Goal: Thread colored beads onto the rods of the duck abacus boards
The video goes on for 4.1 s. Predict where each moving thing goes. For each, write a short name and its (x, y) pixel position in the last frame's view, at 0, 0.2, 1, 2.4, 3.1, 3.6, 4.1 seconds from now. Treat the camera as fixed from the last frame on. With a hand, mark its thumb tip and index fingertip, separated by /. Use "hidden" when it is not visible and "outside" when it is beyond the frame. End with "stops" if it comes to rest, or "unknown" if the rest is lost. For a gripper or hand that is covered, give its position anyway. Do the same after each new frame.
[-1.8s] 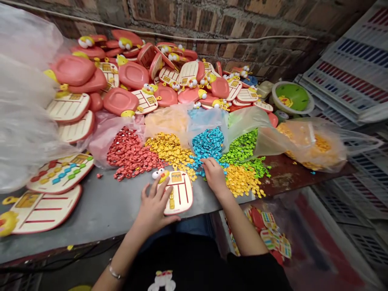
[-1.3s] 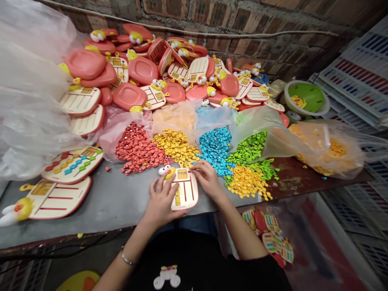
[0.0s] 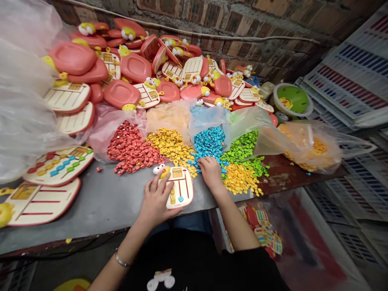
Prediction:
blue bead: hidden (192, 162) (180, 193) stops
blue bead: hidden hidden hidden (185, 168) (179, 185) (180, 188) (180, 188)
right hand: (200, 162)/(197, 163) (194, 165)/(188, 165) (180, 189)/(177, 184) (185, 172)/(182, 173) (182, 184)/(178, 180) (193, 162)/(187, 161) (198, 161)/(192, 159)

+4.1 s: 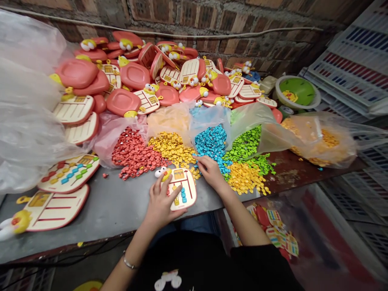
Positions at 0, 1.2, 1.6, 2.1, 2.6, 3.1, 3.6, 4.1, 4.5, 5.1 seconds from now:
blue bead: hidden (187, 178) (182, 186) stops
green bead: hidden hidden hidden hidden hidden hidden (186, 171) (188, 180) stops
right hand: (199, 163)/(193, 161) (188, 179)/(187, 183) (190, 185)/(189, 187) (208, 176)/(203, 176) (185, 172)/(184, 175) (228, 183)/(223, 181) (189, 173)/(183, 173) (211, 180)/(207, 179) (223, 174)/(219, 175) (187, 174)/(183, 175)

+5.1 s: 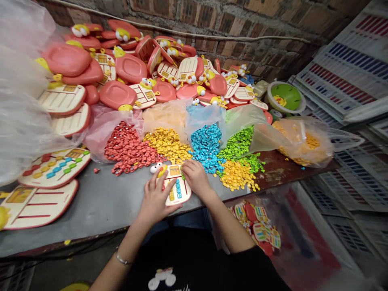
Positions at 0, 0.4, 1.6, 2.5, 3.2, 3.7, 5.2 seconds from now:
duck abacus board: (176, 185) (177, 186) (178, 185) (178, 186) (178, 186) (178, 185) (233, 207)
green bead: (184, 177) (188, 196) (188, 196) (188, 196) (188, 196) (188, 196) hidden
green bead: (182, 171) (187, 189) (187, 189) (187, 189) (187, 189) (187, 189) hidden
left hand: (179, 202)/(176, 180) (178, 201)/(176, 181) (181, 203)/(176, 181) (180, 203)/(176, 182) (180, 204)/(177, 181) (180, 205)/(177, 181) (177, 201)/(164, 182)
right hand: (182, 170)/(179, 171) (192, 182)/(186, 183) (197, 180)/(194, 182) (215, 181)/(212, 182) (189, 172)/(188, 173) (184, 169)/(183, 166) (242, 193)/(232, 195)

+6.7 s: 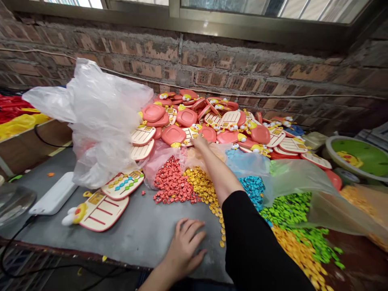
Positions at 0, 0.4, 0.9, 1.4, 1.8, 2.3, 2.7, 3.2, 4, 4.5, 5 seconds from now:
duck abacus board: (191, 136) (203, 134) (197, 240) (197, 241) (200, 243) (199, 241) (198, 242) (198, 241) stops
red bead: hidden hidden hidden hidden (208, 218) (208, 223) (185, 233) (191, 260) stops
red bead: hidden hidden hidden hidden hidden hidden hidden hidden (209, 225) (190, 251) (190, 251)
left hand: (201, 245)/(206, 235) (200, 247)/(206, 236) (183, 242)/(183, 224) (190, 275)/(189, 230) (192, 272)/(191, 228) (193, 274)/(190, 227) (193, 274)/(190, 221) (193, 272)/(188, 237) (194, 269)/(188, 230) stops
right hand: (192, 139)/(200, 134) (216, 125)/(214, 121) (207, 211)/(203, 213) (193, 199)/(192, 199) (207, 212)/(204, 212) (209, 224)/(206, 229) (186, 235)/(185, 239) (189, 200)/(188, 199) (207, 227)/(204, 225) (198, 209)/(194, 206) (205, 199)/(201, 199)

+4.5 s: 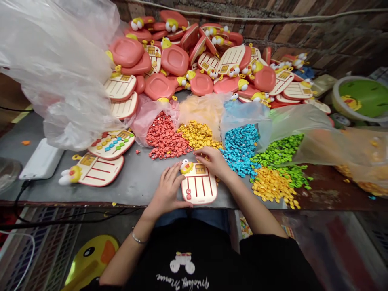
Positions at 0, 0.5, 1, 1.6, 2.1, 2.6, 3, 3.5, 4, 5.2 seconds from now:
red bead: hidden hidden (208, 167) (197, 175) (189, 188) (190, 187) (190, 187) (190, 187) (190, 187) hidden
red bead: hidden hidden hidden hidden hidden hidden (208, 167) (196, 176) (188, 180) hidden
left hand: (193, 204)/(187, 179) (193, 205)/(187, 177) (193, 204)/(188, 177) (194, 205)/(188, 175) (193, 206)/(187, 176) (193, 204)/(187, 179) (194, 205)/(188, 178) (194, 205)/(189, 177) (193, 202)/(188, 177) (195, 202)/(196, 179)
right hand: (194, 160)/(191, 158) (202, 151)/(197, 152) (209, 170)/(204, 171) (199, 176)/(196, 175) (189, 183)/(186, 180) (196, 151)/(190, 151) (210, 169)/(206, 170) (198, 178)/(196, 177) (201, 157)/(196, 157) (198, 179)/(194, 174)

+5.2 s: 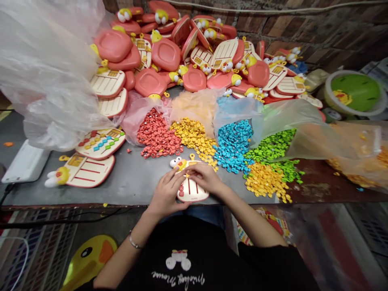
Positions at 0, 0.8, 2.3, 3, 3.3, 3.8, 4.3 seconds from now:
yellow bead: (187, 175) hidden (190, 191) stops
yellow bead: hidden hidden hidden (202, 158) (202, 162) (189, 177) (189, 181)
left hand: (188, 199)/(189, 177) (190, 200)/(191, 191) (189, 199)/(188, 178) (189, 196)/(188, 177) (189, 196)/(187, 176) (188, 196)/(186, 173) (188, 196)/(189, 176)
right hand: (191, 177)/(187, 172) (203, 156)/(199, 155) (195, 173)/(191, 169) (204, 157)/(201, 157) (202, 165)/(199, 167) (188, 177)/(184, 168) (203, 149)/(201, 149)

